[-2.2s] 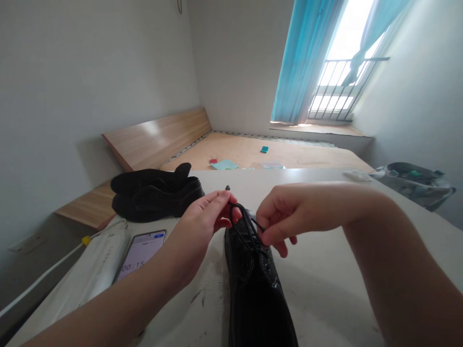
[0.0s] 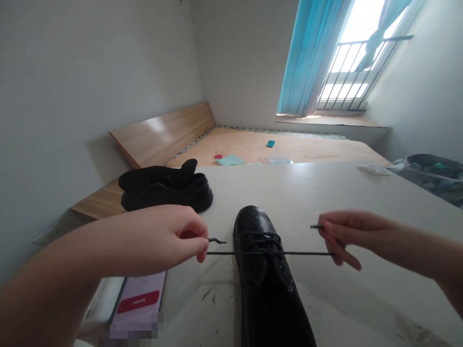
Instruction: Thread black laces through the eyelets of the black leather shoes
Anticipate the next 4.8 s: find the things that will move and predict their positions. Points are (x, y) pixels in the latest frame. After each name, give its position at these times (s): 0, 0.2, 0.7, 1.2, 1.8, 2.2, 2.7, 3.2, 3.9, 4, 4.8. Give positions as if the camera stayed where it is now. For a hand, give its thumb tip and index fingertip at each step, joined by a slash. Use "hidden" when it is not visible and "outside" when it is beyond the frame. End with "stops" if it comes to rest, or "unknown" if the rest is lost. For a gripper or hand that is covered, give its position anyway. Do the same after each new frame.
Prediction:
black shoelace: (262, 253) (262, 250) (268, 249) (275, 259) (276, 240) (275, 239) (274, 243) (281, 249) (271, 247) (270, 248) (277, 252)
left hand: (209, 245)/(203, 258) (215, 239)/(201, 250) (261, 257)/(252, 264) (262, 263)/(257, 282) (275, 223)/(274, 256) (268, 237)/(268, 236) (272, 241)/(267, 238) (278, 254)/(282, 251) (275, 244)/(277, 247) (277, 245)/(277, 250) (268, 254)/(278, 246)
right hand: (318, 226)/(338, 253) (316, 236)/(306, 241) (287, 249)/(280, 256) (289, 261)/(294, 283) (282, 234)/(273, 242) (280, 246)/(276, 247) (279, 253)/(277, 257) (276, 250)/(289, 256) (283, 258)/(281, 257) (286, 264)/(280, 261) (274, 254)/(272, 256)

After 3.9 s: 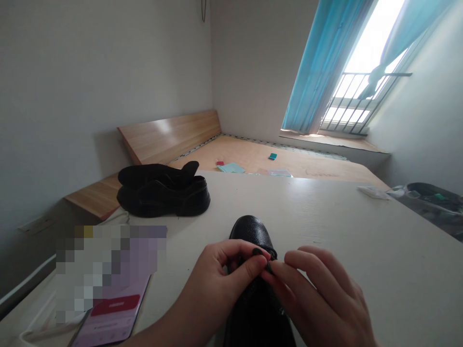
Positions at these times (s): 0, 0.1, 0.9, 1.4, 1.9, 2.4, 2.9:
left hand: (268, 256)/(270, 260) (270, 257)/(270, 263) (260, 266)/(272, 258) (256, 269)/(270, 262) (259, 272)/(258, 281) (248, 264)/(246, 269) (256, 272)/(250, 275)
right hand: (276, 272)/(273, 270) (278, 279)/(272, 274) (266, 267)/(264, 268) (263, 259)/(259, 268) (266, 262)/(267, 273) (275, 249)/(270, 264) (269, 259)/(275, 277)

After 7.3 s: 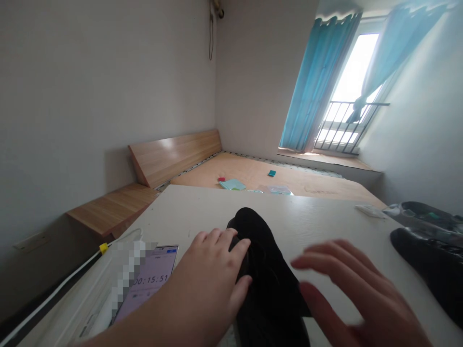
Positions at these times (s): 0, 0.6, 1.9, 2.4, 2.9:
black leather shoe: (264, 304) (264, 287) (267, 293) (270, 286) (270, 290)
black insole: (269, 258) (270, 257) (287, 248) (290, 266) (300, 237)
left hand: (248, 274)/(249, 246) (237, 253)/(236, 255) (255, 256)/(255, 252) (251, 235)/(257, 231) (245, 251)/(257, 248)

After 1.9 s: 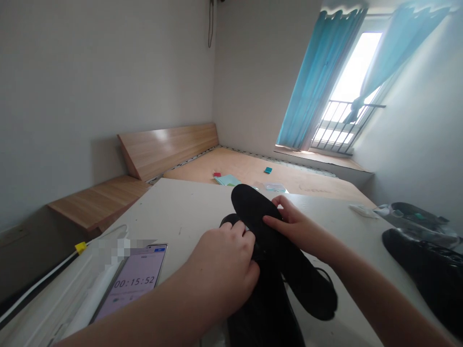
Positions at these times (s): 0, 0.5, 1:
black insole: (285, 251) (288, 271) (301, 240)
left hand: (251, 260)/(250, 254) (246, 235)/(253, 231) (239, 253)/(252, 250)
right hand: (262, 218)/(269, 214) (262, 253)/(266, 242) (277, 223)/(279, 221)

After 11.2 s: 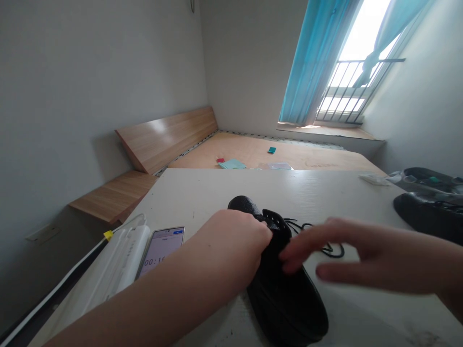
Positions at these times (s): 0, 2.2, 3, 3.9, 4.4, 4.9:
black leather shoe: (279, 277) (277, 259) stops
black shoelace: (318, 241) (273, 191) (265, 196) (270, 201) (267, 200) (265, 197)
left hand: (260, 248)/(270, 250) (223, 141)/(216, 106) (262, 217)/(260, 183) (264, 214)/(262, 216) (261, 216)/(262, 217) (261, 202)/(259, 211)
right hand: (312, 232)/(294, 232) (339, 133)/(332, 139) (270, 216)/(275, 218) (269, 217)/(271, 219) (266, 219)/(271, 220) (265, 209)/(261, 212)

